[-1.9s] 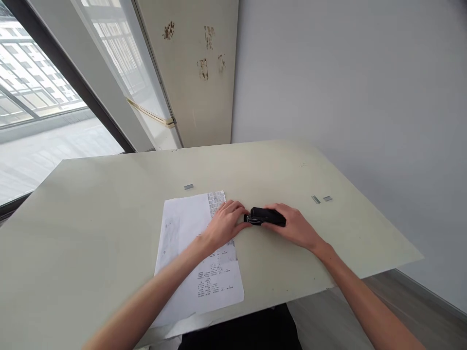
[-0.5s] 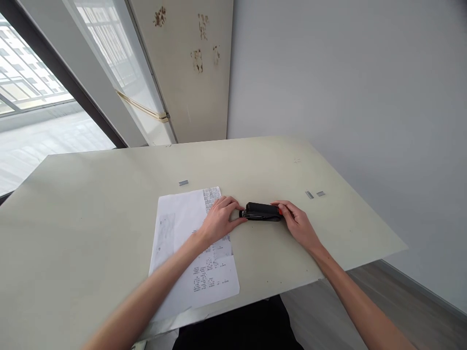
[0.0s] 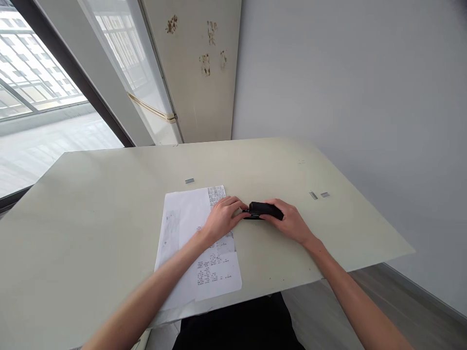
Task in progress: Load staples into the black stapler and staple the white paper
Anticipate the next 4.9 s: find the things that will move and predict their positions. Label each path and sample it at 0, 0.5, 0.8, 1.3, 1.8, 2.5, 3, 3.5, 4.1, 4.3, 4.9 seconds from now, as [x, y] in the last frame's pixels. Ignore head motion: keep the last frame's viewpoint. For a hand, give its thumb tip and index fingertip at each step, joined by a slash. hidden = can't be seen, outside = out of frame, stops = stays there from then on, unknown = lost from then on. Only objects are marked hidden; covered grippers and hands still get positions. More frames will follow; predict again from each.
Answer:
strip of staples: [190, 181] [190, 181] [189, 179] [240, 203] [242, 207] [237, 198] [204, 190] [206, 198] [236, 208] [239, 210] [241, 210]
strip of staples: [314, 195] [314, 195] [314, 195] [314, 195] [314, 195] [314, 195] [256, 185] [205, 176] [196, 174] stops
strip of staples: [325, 194] [325, 194] [325, 194] [325, 194] [325, 194] [325, 194] [262, 186] [209, 178] [202, 178] stops
left hand: [273, 208]/[271, 207] [243, 197]/[243, 190] [216, 175]/[213, 175] [264, 202]/[268, 199] [263, 208]/[264, 207] [256, 200]/[255, 199] [223, 192]/[224, 193] [226, 197]/[228, 197] [259, 210]/[260, 208] [261, 210]/[261, 209] [258, 213]/[260, 213]
right hand: [286, 210]/[285, 202] [289, 213]/[288, 205] [289, 213]/[288, 205] [289, 212]/[288, 204] [290, 211]/[288, 203] [302, 203]/[300, 192] [305, 176]/[303, 171] [226, 165]/[218, 161] [296, 181]/[291, 181] [296, 183]/[291, 184] [297, 181]/[289, 187]

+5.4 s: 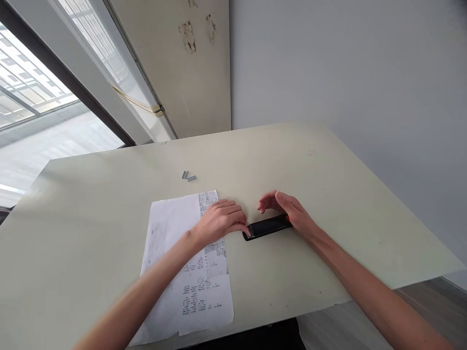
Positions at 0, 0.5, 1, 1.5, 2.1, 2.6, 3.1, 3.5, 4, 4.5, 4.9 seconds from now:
black stapler: [268, 227] [264, 229] [261, 230] [252, 237] [246, 254] [248, 255] [253, 251] [255, 251] stops
white paper with handwriting: [185, 265] [185, 265] [185, 265] [180, 289] [195, 280] [199, 280] [211, 266] [212, 263] stops
left hand: [278, 225]/[267, 222] [216, 180]/[213, 177] [238, 250]/[244, 235] [210, 331]/[230, 296] [237, 330]/[259, 304] [257, 313]/[270, 268] [266, 291]/[277, 257] stops
right hand: [300, 188]/[285, 201] [290, 201]/[284, 205] [289, 206]/[283, 211] [260, 206]/[255, 198] [249, 222]/[248, 204] [252, 226]/[248, 210] [255, 221]/[253, 206] [254, 222]/[254, 207] stops

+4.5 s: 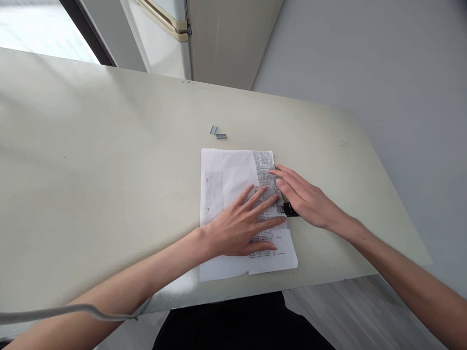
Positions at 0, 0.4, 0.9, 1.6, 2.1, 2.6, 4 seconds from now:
black stapler: [290, 209] [289, 209] [317, 208] [300, 199] [338, 200] [365, 196] [260, 163]
white paper with handwriting: [244, 213] [244, 213] [243, 214] [240, 214] [238, 204] [322, 193] [361, 182]
right hand: [302, 177]/[292, 168] [300, 177]/[290, 169] [291, 183]/[285, 166] [328, 199]/[319, 189] [367, 207]/[364, 197] [396, 208]/[394, 201] [303, 161]/[289, 159]

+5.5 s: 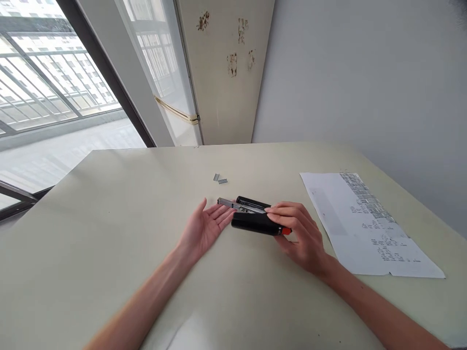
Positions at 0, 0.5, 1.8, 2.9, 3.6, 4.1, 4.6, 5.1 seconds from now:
black stapler: [259, 218] [257, 231] [258, 214] [226, 177] stops
white paper with handwriting: [363, 222] [363, 222] [363, 222] [363, 222] [363, 222] [363, 222] [358, 208] [355, 213]
strip of staples: hidden [215, 214] hidden [249, 221] [308, 200] [386, 200] [400, 213] [400, 213]
left hand: [234, 194]/[250, 196] [240, 201]/[252, 199] [263, 223]/[258, 194] [249, 200]/[274, 206] [255, 200]/[285, 212] [260, 204]/[280, 213] [258, 203]/[274, 208] [233, 189]/[243, 183]
right hand: [297, 221]/[289, 214] [295, 231]/[283, 238] [282, 215]/[288, 207] [279, 221]/[275, 221] [335, 207]/[328, 206] [435, 207]/[433, 210] [368, 202]/[362, 189] [349, 205]/[342, 190]

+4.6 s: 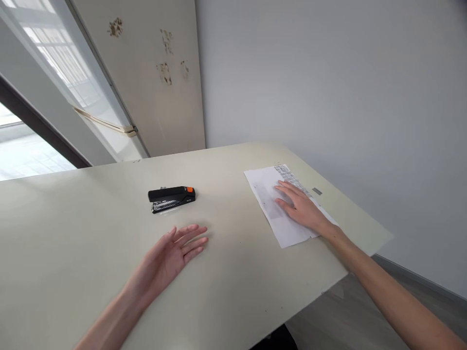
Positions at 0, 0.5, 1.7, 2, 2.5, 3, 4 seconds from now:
black stapler: [172, 197] [172, 197] [172, 197] [172, 197] [172, 197] [172, 203] [231, 211]
white paper with handwriting: [287, 204] [289, 208] [252, 266] [194, 311] [200, 306] [199, 304] [155, 290]
left hand: [202, 223]/[220, 223] [174, 214]/[186, 204] [173, 218]/[183, 208] [219, 251]/[223, 230] [224, 250]/[225, 232] [222, 251]/[224, 229] [193, 241]/[196, 215]
right hand: [302, 195]/[298, 184] [290, 200]/[286, 188] [294, 245]/[285, 220] [256, 273]/[249, 239] [233, 209]/[232, 189] [203, 194]/[199, 187] [258, 204]/[255, 197]

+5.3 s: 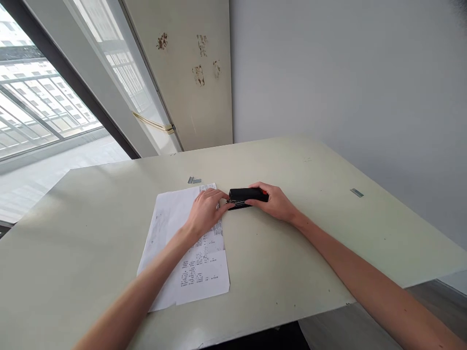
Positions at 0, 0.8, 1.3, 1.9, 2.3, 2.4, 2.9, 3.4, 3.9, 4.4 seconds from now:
strip of staples: [197, 181] [196, 180] [201, 181] [200, 190] [210, 201] [213, 203] [222, 205] stops
left hand: [259, 197]/[254, 199] [221, 177]/[217, 173] [225, 176]/[223, 175] [224, 186]/[228, 187] [233, 198]/[238, 197] [236, 199]/[240, 199] [241, 203]/[244, 202] stops
right hand: [271, 197]/[271, 189] [274, 204]/[276, 196] stops

